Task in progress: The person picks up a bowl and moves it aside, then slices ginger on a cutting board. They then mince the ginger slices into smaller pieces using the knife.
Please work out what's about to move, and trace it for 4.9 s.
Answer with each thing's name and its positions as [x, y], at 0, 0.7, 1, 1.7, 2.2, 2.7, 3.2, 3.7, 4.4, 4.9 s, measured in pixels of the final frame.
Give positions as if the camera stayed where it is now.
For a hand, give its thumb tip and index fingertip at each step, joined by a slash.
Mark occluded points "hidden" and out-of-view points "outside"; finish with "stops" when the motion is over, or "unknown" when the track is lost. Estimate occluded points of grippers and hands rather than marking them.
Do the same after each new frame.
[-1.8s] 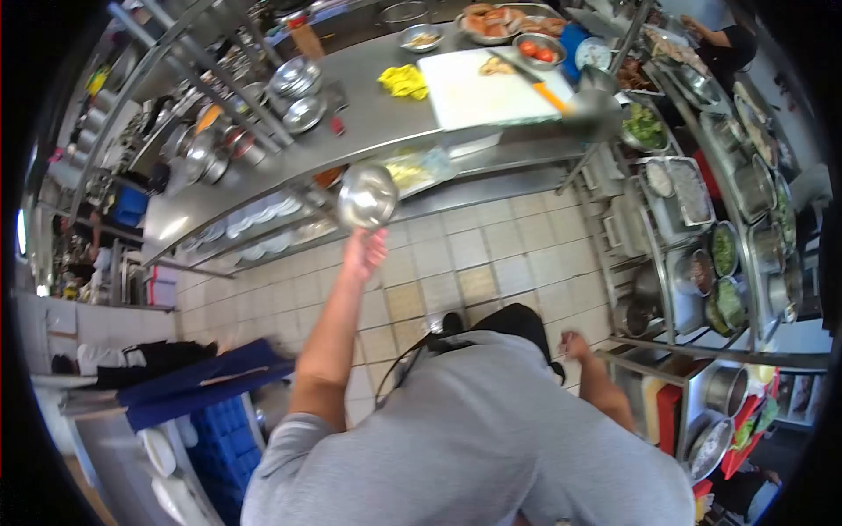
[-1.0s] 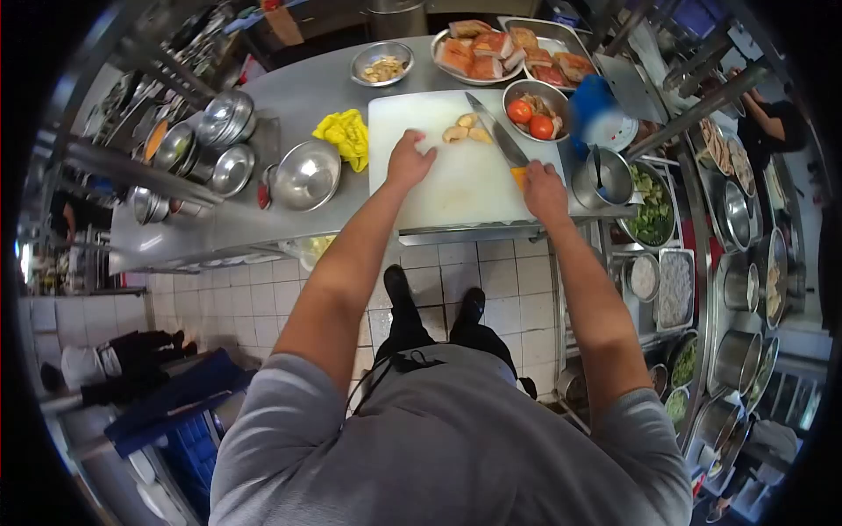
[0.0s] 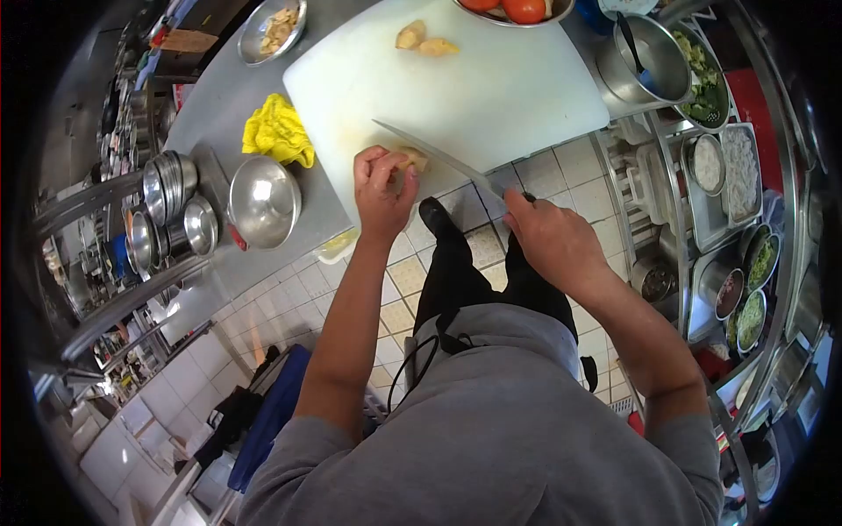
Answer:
long knife with orange handle: [471, 175] [461, 183] [451, 167] [439, 169] [459, 182] [456, 183] [429, 163] [494, 179] [536, 172] [572, 204]
large piece of peeled ginger: [409, 162] [402, 176] [403, 171] [403, 173] [399, 176] [403, 175] [397, 166] [414, 159] stops
left hand: [413, 165]/[404, 153] [411, 170]/[402, 156] [411, 171]/[403, 158] [412, 170]/[403, 157] [411, 170]/[403, 156] [410, 170]/[399, 156] [407, 168]/[394, 155] [424, 152]/[432, 134] [462, 135]/[470, 123] [415, 84]/[407, 71]
right hand: [516, 216]/[522, 201] [518, 229]/[521, 215] [500, 207]/[510, 202] [489, 215]/[498, 203] [507, 228]/[517, 218] [511, 230]/[516, 220] [468, 203]/[480, 186] [509, 211]/[524, 189] [545, 210]/[560, 185] [598, 244]/[601, 231]

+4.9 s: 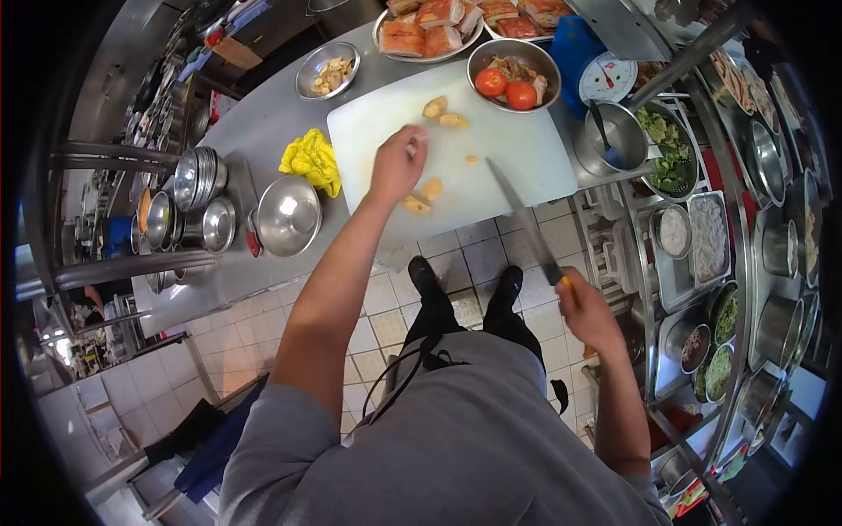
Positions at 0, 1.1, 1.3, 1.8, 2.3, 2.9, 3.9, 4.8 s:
long knife with orange handle: [534, 237] [463, 244] [471, 255] [464, 251] [450, 229] [456, 235] [464, 254] [456, 232]
left hand: [433, 147]/[429, 135] [414, 210]/[411, 200] [416, 210]/[412, 198] [415, 211]/[412, 199] [412, 209]/[411, 197] [415, 202]/[418, 185] [414, 209]/[413, 202] [416, 209]/[414, 201]
right hand: [559, 282]/[563, 273] [497, 292]/[501, 270] [502, 306]/[508, 282] [501, 295]/[501, 282] [475, 265]/[484, 258] [479, 268]/[488, 260] [503, 300]/[503, 289] [482, 275]/[491, 264]

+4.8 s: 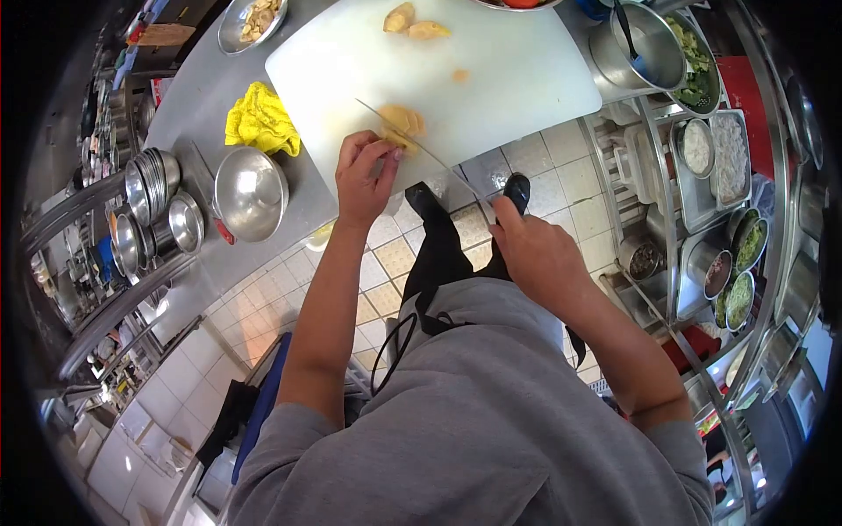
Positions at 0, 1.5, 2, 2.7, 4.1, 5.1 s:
long knife with orange handle: [455, 175] [438, 168] [470, 211] [468, 206] [469, 219] [435, 174]
left hand: [397, 150]/[393, 141] [397, 144]/[388, 122] [392, 151]/[389, 142] stops
right hand: [496, 228]/[506, 212] [471, 205]/[484, 193] [514, 272]/[519, 241] [514, 256]/[521, 250] [509, 276]/[520, 261] [468, 215]/[480, 205]

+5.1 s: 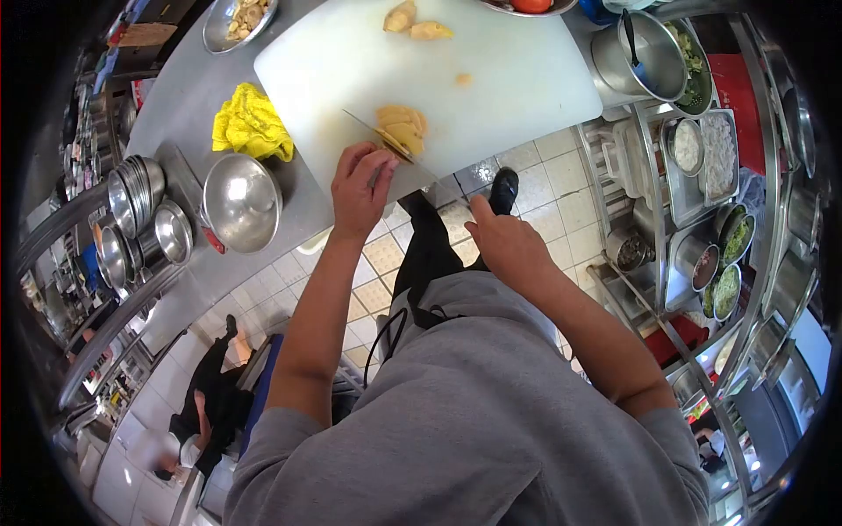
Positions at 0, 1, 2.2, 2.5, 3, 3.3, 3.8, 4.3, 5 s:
long knife with orange handle: [437, 180] [453, 201] [457, 205] [439, 185] [439, 184] [442, 196] [465, 235] [457, 222] [440, 195]
right hand: [470, 222]/[482, 212] [482, 250]/[495, 240] [497, 257]/[508, 250] [474, 227]/[488, 219] [472, 229]/[485, 219] [474, 245]/[489, 236] [501, 294]/[516, 288] [492, 278]/[508, 274] [469, 238]/[485, 232]

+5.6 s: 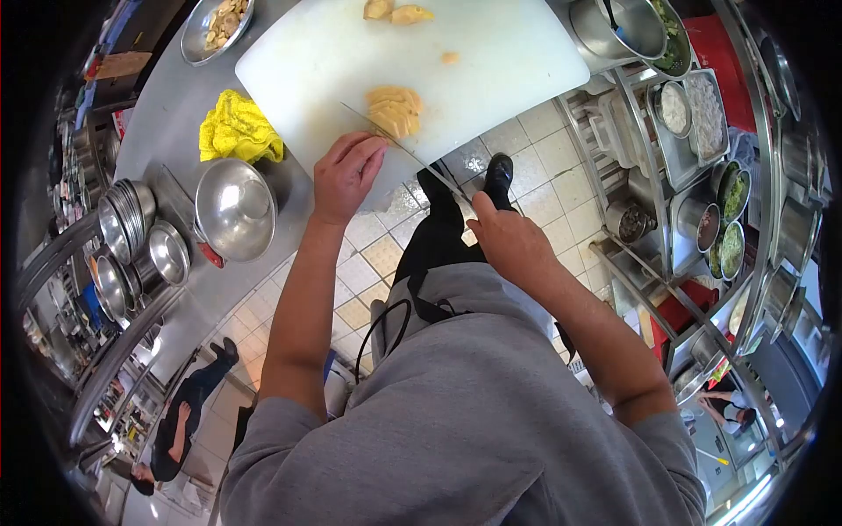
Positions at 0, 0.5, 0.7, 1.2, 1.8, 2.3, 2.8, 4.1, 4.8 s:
long knife with orange handle: [437, 174] [463, 211] [469, 218] [465, 212] [456, 198] [442, 182] [459, 199] [547, 122] [538, 139]
large piece of peeled ginger: [391, 121] [390, 122] [390, 123] [390, 122] [391, 118] [390, 115] [392, 111] [408, 107] hidden
left hand: [381, 144]/[381, 137] [380, 145]/[379, 136] [380, 146]/[380, 135] [379, 146]/[379, 136] [379, 145]/[379, 134] [378, 138]/[383, 117] [375, 135]/[370, 127] [428, 110]/[390, 71] [422, 124]/[415, 94]
right hand: [473, 220]/[488, 211] [504, 269]/[518, 261] [511, 276]/[525, 269] [502, 262]/[516, 257] [492, 246]/[505, 236] [478, 227]/[493, 217] [495, 244]/[509, 232] [577, 173]/[579, 169] [557, 195]/[566, 180]

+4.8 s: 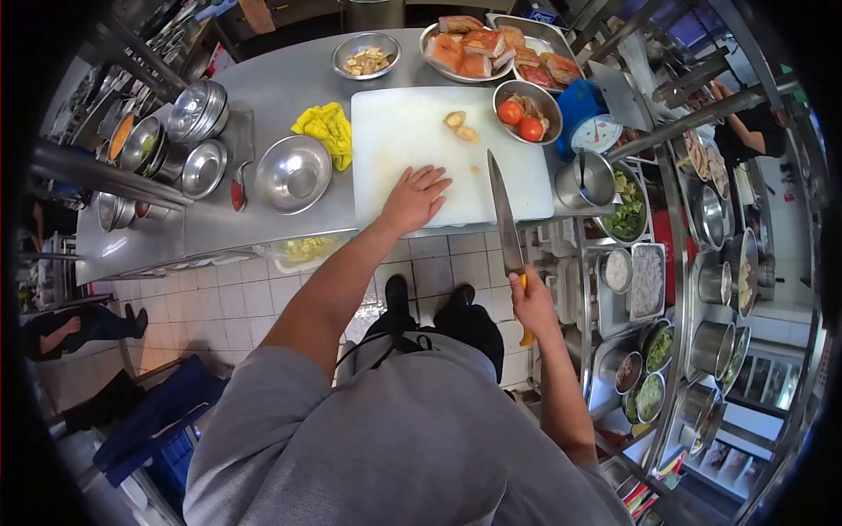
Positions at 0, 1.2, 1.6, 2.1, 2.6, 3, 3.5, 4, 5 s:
long knife with orange handle: [508, 234] [456, 207] [456, 204] [454, 206] [461, 219] [451, 200] [452, 203] [446, 197] [444, 190]
left hand: [442, 200]/[447, 180] [433, 184]/[434, 179] [426, 204]/[429, 173] [431, 183]/[432, 178] [430, 183]/[432, 178] [429, 183]/[430, 179] [431, 185]/[430, 181] [424, 181]/[425, 176] [426, 185]/[425, 183]
right hand: [509, 272]/[517, 269] [472, 243]/[479, 240] [472, 244]/[479, 239] [468, 244]/[477, 241] [470, 248]/[478, 242] [465, 237]/[472, 232] [464, 237]/[472, 234] [464, 234]/[466, 223] [467, 223]/[470, 216]

